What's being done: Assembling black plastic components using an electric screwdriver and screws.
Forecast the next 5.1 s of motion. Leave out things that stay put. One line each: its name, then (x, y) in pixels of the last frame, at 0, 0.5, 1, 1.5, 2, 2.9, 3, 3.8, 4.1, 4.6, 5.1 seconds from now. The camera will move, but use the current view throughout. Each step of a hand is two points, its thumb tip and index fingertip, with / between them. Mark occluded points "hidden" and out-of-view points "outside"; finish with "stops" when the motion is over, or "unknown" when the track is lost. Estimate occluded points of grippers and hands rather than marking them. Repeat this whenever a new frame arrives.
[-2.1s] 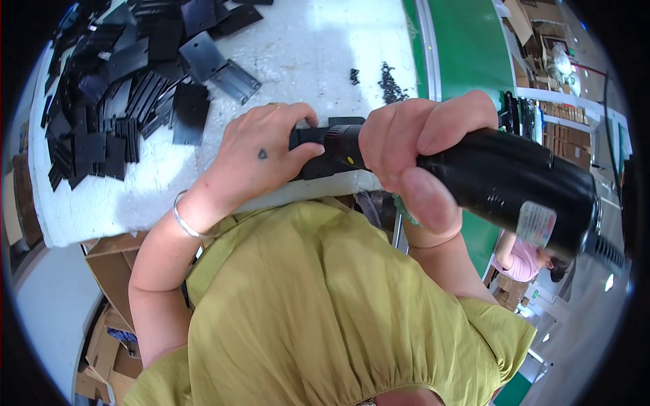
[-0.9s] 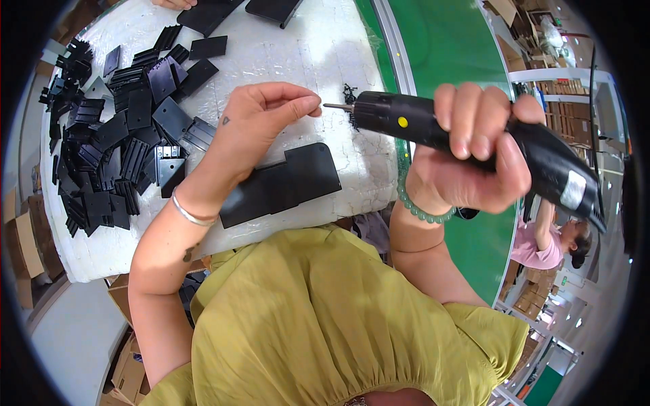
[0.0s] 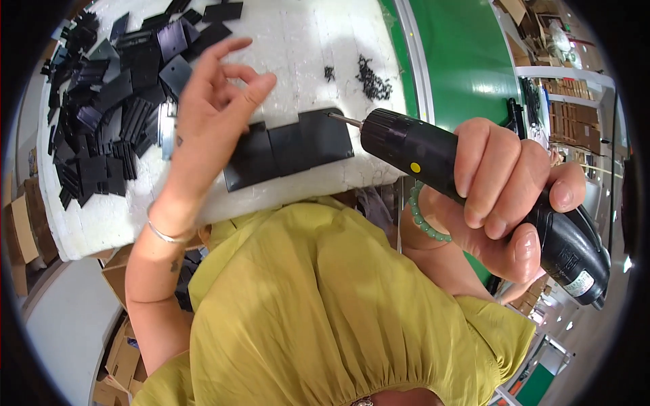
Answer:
black electric screwdriver: (482, 183) (408, 223) (389, 221) (376, 235) (419, 112) (336, 98) (382, 84) (499, 127) (491, 93) (470, 62) (496, 83)
black hinged plastic assembly: (288, 150) (291, 145) (293, 145) (297, 144) (346, 82) (49, 167) (47, 210) (55, 214) stops
black hinged plastic assembly: outside outside outside outside outside outside outside outside outside outside (293, 144)
metal screwdriver bit: (345, 120) (285, 183) (272, 176) hidden hidden (264, 208) (298, 182) (403, 123) (392, 91) (388, 78) (385, 65)
left hand: (279, 85)/(264, 56) (290, 148)/(282, 114) (294, 147)/(284, 120) (297, 147)/(286, 118) (310, 110)/(301, 70) (54, 207)/(55, 193) (49, 234)/(49, 226) outside outside (287, 18)/outside (295, 156)/(321, 94)
right hand: (514, 255)/(572, 201) (386, 255)/(423, 206) (354, 263)/(389, 227) (324, 259)/(356, 228) (370, 138)/(402, 60) (300, 103)/(290, 49) (351, 77)/(345, 35) (493, 116)/(500, 84) (472, 73)/(482, 49) (445, 39)/(457, 26) (494, 66)/(502, 43)

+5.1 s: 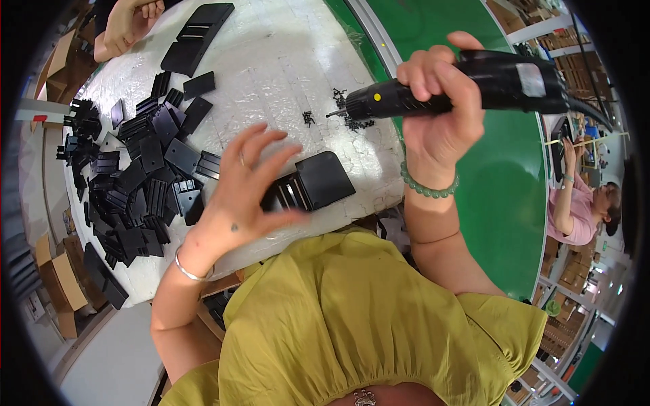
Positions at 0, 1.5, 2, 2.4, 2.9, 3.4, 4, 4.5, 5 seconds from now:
black electric screwdriver: (457, 86) (421, 169) (437, 164) (444, 166) (448, 165) (451, 167) (454, 169) (457, 173) (428, 197)
black hinged plastic assembly: (297, 189) (297, 189) (297, 189) (297, 189) (297, 189) (303, 190) (308, 191) (305, 183) (297, 172)
small black plastic cover plate: (210, 165) (215, 172) (229, 167) (275, 190) (291, 198) (296, 195) (303, 197) (301, 190) (294, 178)
metal screwdriver bit: (335, 114) (283, 173) (308, 176) (330, 177) (339, 174) (339, 176) (340, 177) (339, 180) (300, 202)
left hand: (293, 206)/(299, 149) (223, 189)/(225, 143) (230, 167)/(240, 151) (283, 192)/(291, 173) (296, 187)/(307, 169) (297, 195)/(311, 168) (310, 225)/(284, 163) (299, 217)/(291, 163) (298, 204)/(289, 146)
right hand: (448, 68)/(451, 34) (445, 176)/(478, 87) (473, 176)/(491, 107) (485, 174)/(500, 115) (491, 171)/(502, 114) unknown

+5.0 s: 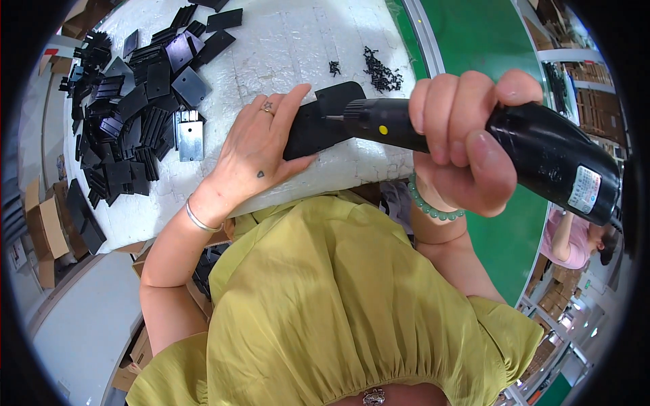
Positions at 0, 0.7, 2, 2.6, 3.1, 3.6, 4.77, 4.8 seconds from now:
black electric screwdriver: (482, 137) (435, 100) (444, 42) (475, 53) (503, 77) (506, 92) (393, 175) (392, 175)
black hinged plastic assembly: (313, 122) (312, 124) (302, 150) (308, 148) (308, 148) (308, 148) (305, 142) (304, 142)
small black plastic cover plate: (310, 124) (310, 119) (296, 144) (305, 148) (305, 148) (305, 148) (301, 145) (300, 145)
metal screwdriver bit: (334, 118) hidden (337, 67) (341, 59) (352, 55) (346, 74) hidden hidden
left hand: (307, 156)/(312, 88) (316, 128)/(308, 100) (304, 131)/(300, 99) (339, 79)/(334, 63) (346, 81)/(333, 68) (347, 96)/(336, 84) (293, 166)/(309, 143) (294, 165)/(309, 140)
right hand: (483, 150)/(515, 72) (393, 94)/(396, 20) (409, 23)/(427, 5) (457, 30)/(471, 9) (512, 69)/(530, 31) (517, 108)/(539, 45) (385, 186)/(396, 114) (384, 186)/(395, 114)

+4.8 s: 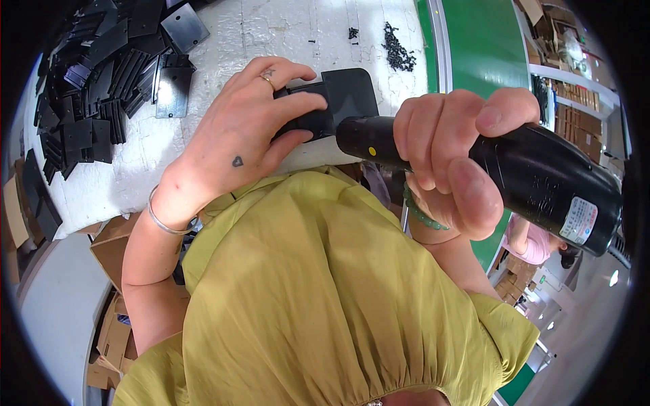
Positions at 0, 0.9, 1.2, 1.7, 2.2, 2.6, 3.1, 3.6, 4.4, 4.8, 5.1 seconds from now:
black electric screwdriver: (479, 162) (453, 190) (483, 161) (507, 167) (522, 182) (519, 203) (479, 196) (458, 197) (431, 176) (465, 165) (485, 95)
black hinged plastic assembly: (313, 107) (317, 108) (316, 107) (320, 106) (320, 106) (320, 106) (314, 109) (316, 109) (319, 109) (317, 104) outside
small black plastic cover plate: (309, 110) (315, 114) (315, 112) (315, 119) (315, 119) (315, 119) (311, 111) (313, 107) (320, 105) (313, 103) (294, 10)
metal screwdriver bit: hidden hidden (331, 117) (351, 109) (363, 106) (363, 110) (335, 130) (317, 129) (294, 129) (332, 134) (353, 137)
left hand: (296, 132)/(322, 105) (306, 131)/(323, 89) (303, 137)/(324, 88) (321, 118)/(329, 103) (317, 100)/(333, 94) (316, 105)/(351, 97) (310, 94)/(308, 48) (320, 112)/(307, 75) (323, 109)/(311, 77) (322, 117)/(304, 82) (286, 4)/outside
right hand: (459, 171)/(500, 108) (407, 211)/(458, 166) (507, 217)/(562, 156) (546, 234)/(591, 181) (568, 268)/(608, 227) (556, 303)/(596, 268) (465, 232)/(522, 183) (401, 225)/(455, 188) (409, 211)/(472, 161) (448, 189)/(500, 132) (474, 82)/(484, 38)

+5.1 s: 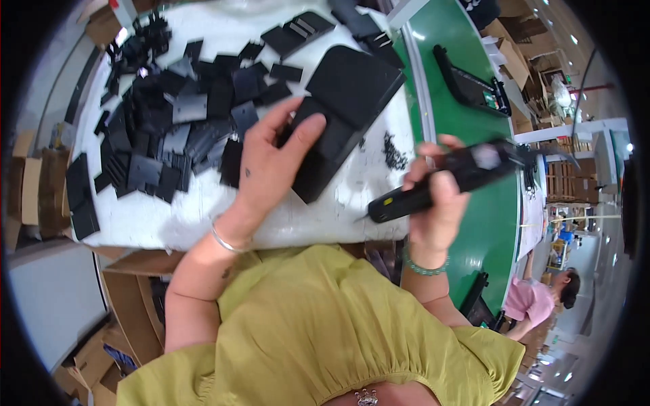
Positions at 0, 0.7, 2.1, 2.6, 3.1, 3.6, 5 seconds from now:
black electric screwdriver: (447, 181) (445, 175) (479, 118) (433, 81) (413, 88) (420, 75) (391, 44)
black hinged plastic assembly: (335, 117) (381, 163) hidden hidden hidden hidden hidden
small black plastic cover plate: (327, 127) (379, 171) hidden hidden hidden hidden hidden
metal screwdriver bit: (362, 218) hidden (358, 134) (352, 26) outside hidden hidden
left hand: (325, 126)/(317, 107) (227, 142)/(242, 120) (81, 293)/(83, 285) (452, 100)/(399, 11) (398, 61)/(361, 2) (409, 63)/(384, 3) (389, 42)/outside
right hand: (436, 175)/(449, 138) (390, 198)/(396, 157) (515, 100)/(500, 74) (475, 99)/(434, 70) outside unknown

